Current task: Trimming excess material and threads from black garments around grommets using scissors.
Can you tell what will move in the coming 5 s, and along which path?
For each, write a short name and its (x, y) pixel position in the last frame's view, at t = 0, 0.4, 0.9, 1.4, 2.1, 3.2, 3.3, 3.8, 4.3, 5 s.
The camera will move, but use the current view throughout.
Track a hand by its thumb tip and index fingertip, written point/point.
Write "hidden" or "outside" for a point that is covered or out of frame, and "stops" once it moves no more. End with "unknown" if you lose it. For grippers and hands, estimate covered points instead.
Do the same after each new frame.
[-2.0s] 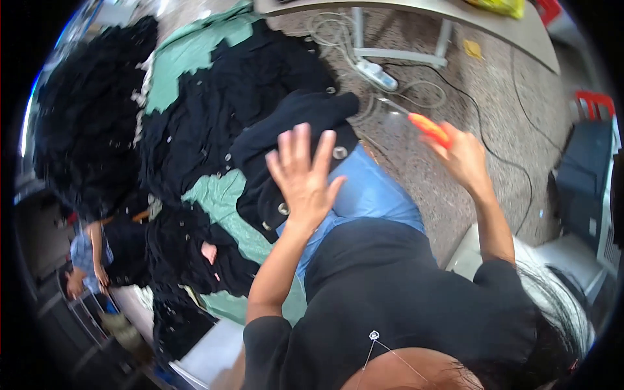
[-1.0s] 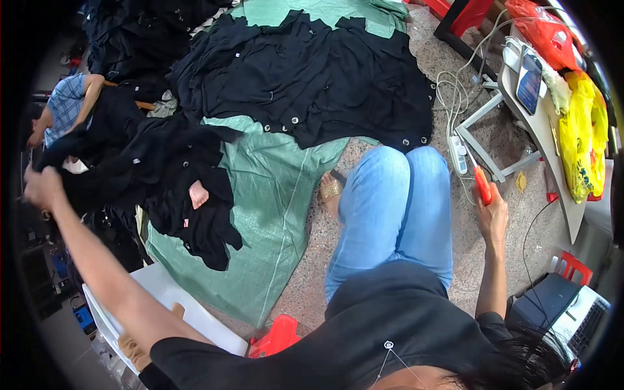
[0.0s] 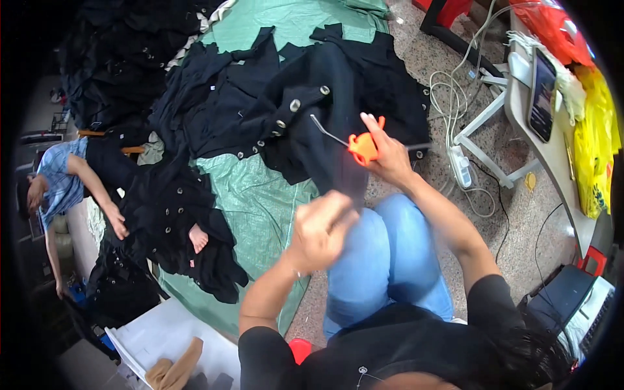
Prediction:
orange-handled thread trimmer: (362, 147) (485, 168) (533, 268) (461, 273) (357, 276) (381, 293) (381, 294) (447, 274) (400, 281) (442, 275)
black cardigan with metal buttons: (331, 117) (336, 153) (408, 229) (391, 209) (381, 215) (386, 217) (387, 218) (357, 196) (386, 198) (385, 213)
left hand: (349, 214)/(344, 209) (228, 267)/(222, 267) (380, 323)/(382, 319) (308, 238)/(317, 232) (303, 262)/(276, 232) (317, 285)/(314, 260) (316, 286)/(313, 260) (228, 225)/(216, 201) (316, 241)/(306, 218) (326, 258)/(326, 255)
right hand: (366, 157)/(371, 114) (481, 163)/(496, 147) (518, 277)/(535, 260) (448, 290)/(461, 256) (360, 290)/(381, 276) (382, 307)/(401, 287) (382, 308)/(401, 288) (427, 290)/(439, 271) (397, 294)/(421, 282) (432, 295)/(444, 278)

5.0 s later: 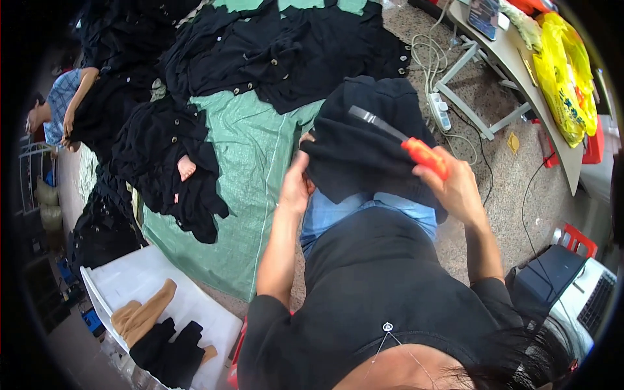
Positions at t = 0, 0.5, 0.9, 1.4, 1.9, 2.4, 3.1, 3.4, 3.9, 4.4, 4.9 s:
orange-handled thread trimmer: (421, 155) (478, 138) (476, 130) (450, 152) (440, 164) (366, 200) (394, 188) (388, 202) (378, 204) (414, 216) (412, 209)
black cardigan with metal buttons: (369, 141) (324, 149) (313, 125) (363, 137) (361, 136) (355, 137) (359, 139) (366, 140) (368, 138) (372, 142) (372, 142)
left hand: (307, 159)/(308, 161) (99, 203)/(99, 181) (67, 135)/(65, 132) (335, 186)/(326, 165) (326, 181)/(322, 172) (276, 193)/(270, 181) (274, 171)/(272, 163) (313, 186)/(309, 174) (309, 191)/(300, 178) (330, 199)/(327, 188) (329, 199)/(324, 187)
right hand: (412, 173)/(424, 164) (467, 144)/(477, 141) (458, 133)/(470, 130) (442, 161)/(454, 158) (429, 175)/(439, 164) (367, 215)/(384, 196) (386, 202)/(405, 190) (384, 218)/(406, 204) (379, 217)/(401, 204) (410, 228)/(429, 218) (409, 222)/(426, 213)

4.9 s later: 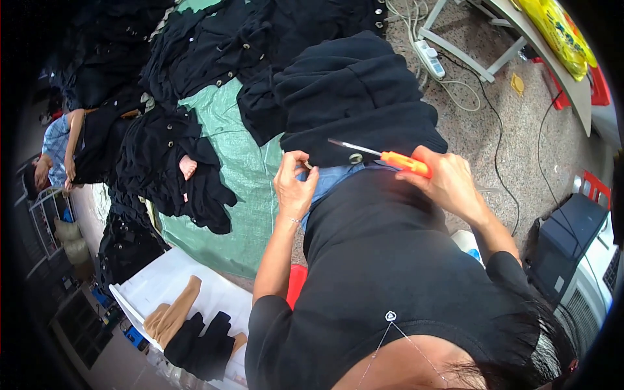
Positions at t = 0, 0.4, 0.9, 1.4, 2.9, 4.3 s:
orange-handled thread trimmer: (402, 163) (436, 171) (412, 176) (419, 121) (451, 122) (492, 119)
black cardigan with metal buttons: (349, 100) (342, 101) (337, 99) (331, 103) (326, 98) (343, 106)
left hand: (317, 167)/(308, 156) (349, 157)/(351, 148) (339, 162)/(341, 147) (382, 156)/(387, 147) (377, 125)/(370, 118) (332, 122)/(295, 80)
right hand: (400, 178)/(420, 165) (433, 183)/(447, 173) (415, 190)/(432, 184) (418, 138)/(426, 118) (451, 136)/(467, 129) (482, 123)/(486, 121)

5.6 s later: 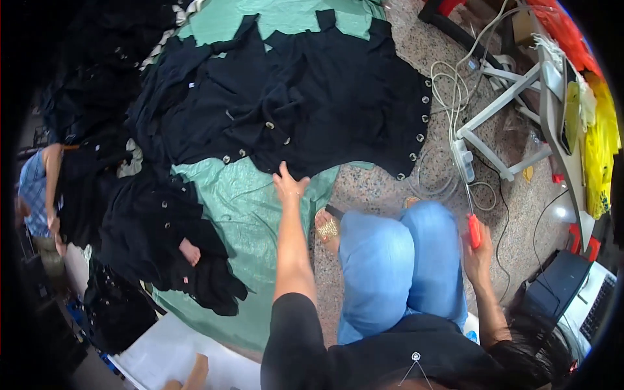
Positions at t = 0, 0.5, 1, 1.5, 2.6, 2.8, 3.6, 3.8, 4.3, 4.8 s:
orange-handled thread trimmer: (474, 230) (389, 155) (495, 167) (496, 272) (381, 289) (393, 299) (401, 311) (410, 317) (420, 330) (433, 328)
black cardigan with metal buttons: (346, 102) (336, 109) (376, 149) (388, 199) (386, 198) (385, 194) (383, 197) (380, 197) (383, 203) (380, 213)
left hand: (301, 182)/(284, 166) (308, 173)/(303, 168) (335, 314)/(337, 311) (329, 262)/(334, 268) (292, 245)/(286, 230) (287, 242)/(291, 233) (299, 258)/(300, 247) (303, 269)/(302, 257) (323, 287)/(325, 275) (339, 306)/(334, 285)
right hand: (463, 234)/(469, 216) (381, 180)/(394, 126) (495, 167)/(504, 148) (480, 287)/(494, 260) (385, 301)/(405, 288) (393, 311)/(414, 297) (401, 322)/(422, 307) (410, 329)/(430, 313) (423, 341)/(439, 322) (436, 336)/(453, 322)

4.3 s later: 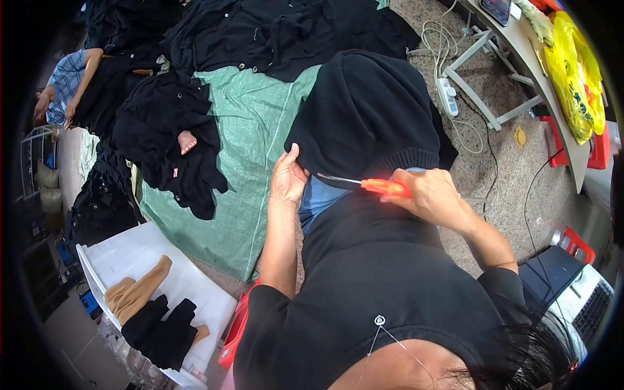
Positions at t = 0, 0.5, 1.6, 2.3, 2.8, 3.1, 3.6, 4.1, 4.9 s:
orange-handled thread trimmer: (382, 187) (398, 197) (473, 137) (435, 146) (383, 177) (363, 179) (391, 175) (411, 173) (421, 185)
left hand: (294, 147)/(299, 140) (304, 163)/(304, 144) (217, 80)/(206, 70) (281, 173)/(290, 166) (307, 183)/(301, 170) (283, 183)/(277, 173) (311, 171)/(308, 161) (323, 173)/(321, 163) (348, 179)/(348, 167)
right hand: (384, 201)/(404, 186) (402, 208)/(422, 197) (463, 138)/(469, 138) (424, 156)/(435, 147) (383, 191)/(404, 177) (366, 191)/(384, 178) (390, 188)/(408, 176) (406, 188)/(423, 178) (417, 197)/(429, 193)

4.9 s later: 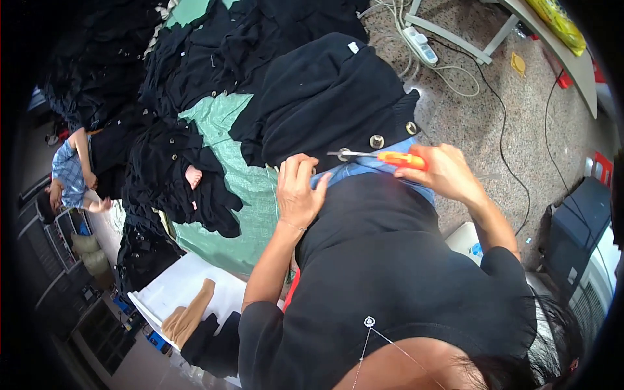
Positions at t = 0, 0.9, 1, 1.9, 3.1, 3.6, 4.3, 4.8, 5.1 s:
orange-handled thread trimmer: (399, 160) (419, 157) (441, 152) (480, 142) (464, 122) (435, 75) (347, 59) (339, 41) (379, 3)
black cardigan with metal buttons: (327, 102) (319, 104) (317, 105) (309, 107) (341, 104) (184, 142) (164, 178) stops
black cardigan with metal buttons: (293, 21) (293, 21) (293, 21) (293, 21) (293, 21) (293, 21) (304, 36) (292, 34) (273, 38)
left hand: (324, 175)/(317, 165) (344, 166)/(340, 156) (358, 161)/(351, 148) (407, 141)/(401, 131) (307, 145)/(283, 112) (81, 220)/(74, 217) (272, 102)/(264, 92) (235, 89)/(235, 88) (193, 99)/(191, 95)
right hand: (395, 176)/(413, 165) (418, 171)/(435, 164) (435, 167)/(449, 160) (472, 154)/(482, 150) (455, 129)/(463, 126) (422, 82)/(438, 82) (358, 61)/(353, 50) (349, 42)/(346, 34) (379, 4)/outside

